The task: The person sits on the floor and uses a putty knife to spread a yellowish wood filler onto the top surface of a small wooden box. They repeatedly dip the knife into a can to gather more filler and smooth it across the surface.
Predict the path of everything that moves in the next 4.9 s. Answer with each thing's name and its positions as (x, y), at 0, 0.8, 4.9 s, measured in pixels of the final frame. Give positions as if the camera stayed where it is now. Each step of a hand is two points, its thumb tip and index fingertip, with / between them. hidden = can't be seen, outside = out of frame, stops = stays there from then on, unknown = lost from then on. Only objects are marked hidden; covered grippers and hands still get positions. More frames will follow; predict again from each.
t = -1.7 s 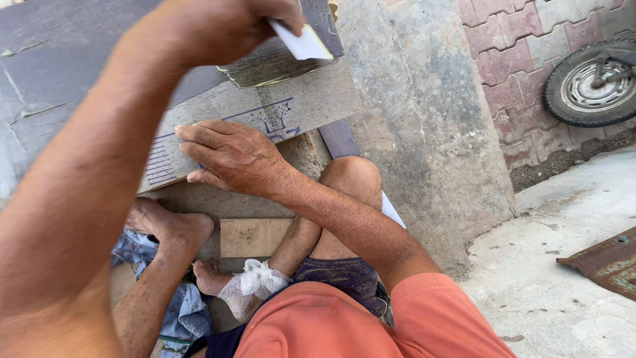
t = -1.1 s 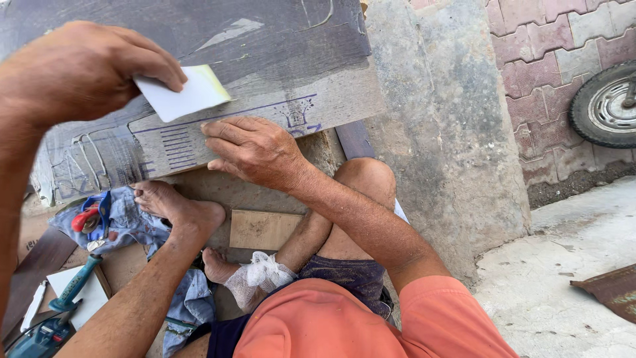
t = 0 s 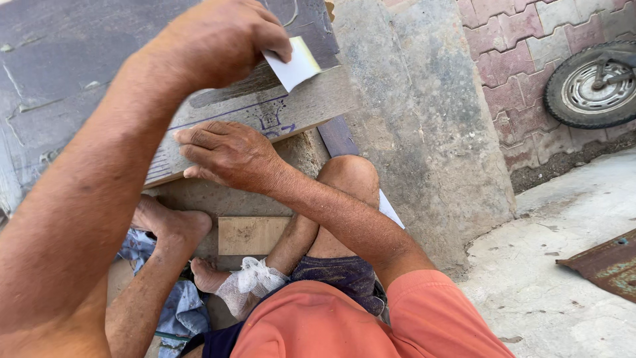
flat gray and white spreader: (292, 63) (286, 25) outside
large gray laminate sheet: (169, 65) (148, 72) (150, 75)
left hand: (273, 43)/(290, 49) (263, 6)/(271, 15) outside
right hand: (192, 175)/(188, 151) (190, 171)/(190, 149) (197, 156)/(198, 150)

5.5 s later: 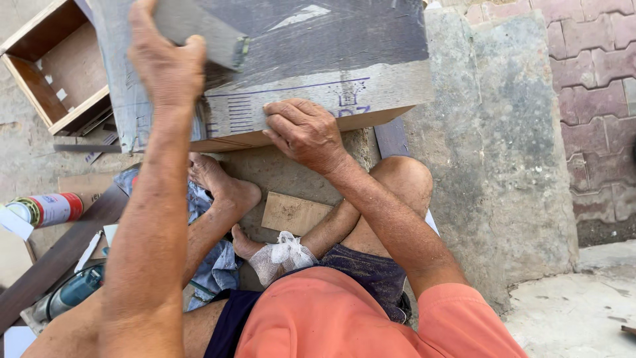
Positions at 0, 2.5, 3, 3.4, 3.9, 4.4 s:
flat gray and white spreader: (202, 32) hidden outside outside (200, 29) (394, 4)
large gray laminate sheet: (268, 55) (266, 40) (264, 39) (263, 37) (279, 44) (270, 44)

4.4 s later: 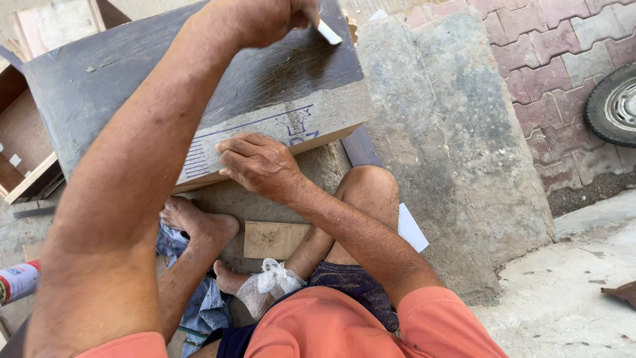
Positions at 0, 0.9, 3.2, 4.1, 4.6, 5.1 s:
flat gray and white spreader: (326, 31) (178, 95) hidden (175, 99) (146, 129) (160, 142)
large gray laminate sheet: (214, 85) (205, 83) (204, 75) (208, 82) (208, 85) (206, 92)
left hand: (300, 29)/(308, 31) (146, 90)/(163, 89) unknown
right hand: (225, 172)/(228, 162) (226, 166)/(229, 157) (228, 159)/(230, 151) stops

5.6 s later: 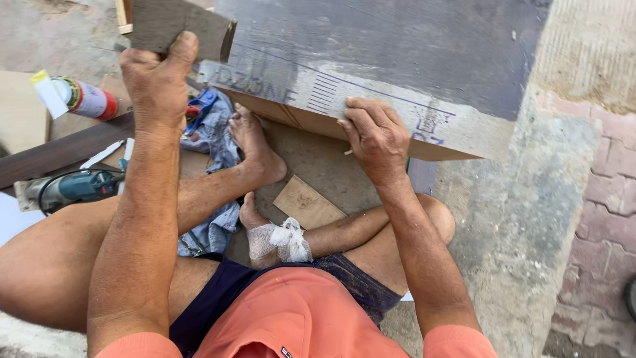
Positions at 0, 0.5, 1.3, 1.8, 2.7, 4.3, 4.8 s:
flat gray and white spreader: (181, 27) (203, 55) (155, 16) (314, 28) (343, 23) (210, 10) outside
large gray laminate sheet: (378, 55) (374, 60) (358, 48) (359, 40) (371, 45) (354, 33) (356, 30)
left hand: (194, 40)/(193, 40) (211, 68)/(202, 79) (168, 22)/(156, 20) (317, 34)/(303, 31) (338, 34)/(320, 14) (207, 25)/outside unknown
right hand: (341, 119)/(349, 115) (344, 118)/(351, 112) (350, 117)/(357, 110) (346, 120)/(354, 116) (343, 119)/(351, 113) (354, 118)/(363, 112) (354, 126)/(362, 119)

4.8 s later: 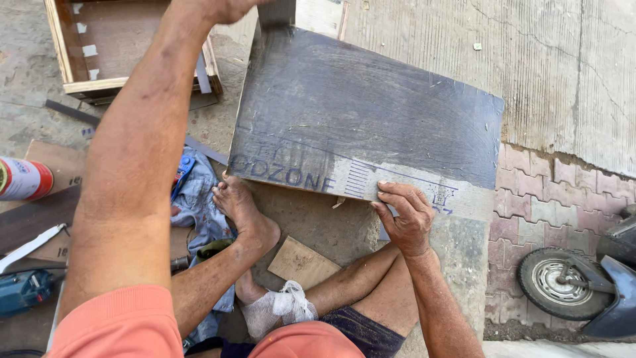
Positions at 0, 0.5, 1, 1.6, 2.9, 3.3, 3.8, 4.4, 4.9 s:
flat gray and white spreader: (231, 48) (236, 1) (158, 106) (150, 135) (162, 187) (173, 189) (175, 186) (182, 177) (157, 179)
large gray laminate sheet: (370, 119) (371, 122) (375, 129) (375, 133) (379, 132) (374, 134) (368, 136) (369, 132) (364, 130)
right hand: (372, 200)/(382, 195) (371, 198)/(379, 194) (369, 193)/(378, 189) (370, 193)/(378, 189) (407, 198)/(415, 193) (399, 188)/(403, 184) (402, 187)/(394, 182) (401, 183)/(392, 181) (388, 191)/(383, 182)

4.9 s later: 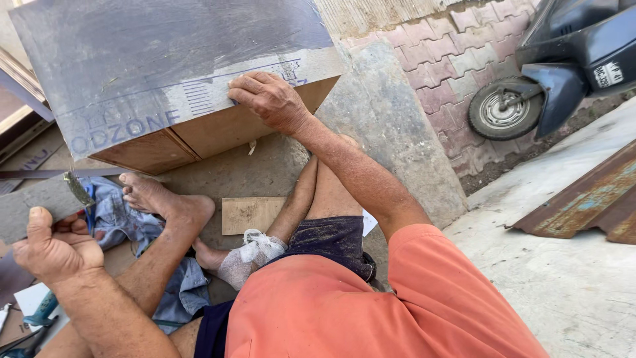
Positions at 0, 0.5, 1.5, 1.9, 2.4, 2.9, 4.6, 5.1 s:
flat gray and white spreader: (42, 204) (21, 210) outside outside outside (303, 15) (106, 155) outside
large gray laminate sheet: (179, 55) (187, 50) (198, 52) (188, 48) (206, 54) (189, 43) (404, 193) (388, 190)
left hand: (41, 212)/(44, 208) (26, 214)/(30, 210) outside outside outside (302, 22)/(295, 8) (72, 177)/(64, 177) outside
right hand: (246, 98)/(233, 92) (240, 99)/(230, 91) (223, 120)/(220, 105) (223, 116)/(216, 91) (224, 120)/(211, 108) (221, 116)/(211, 106) (408, 170)/(407, 166) (370, 209)/(369, 201)

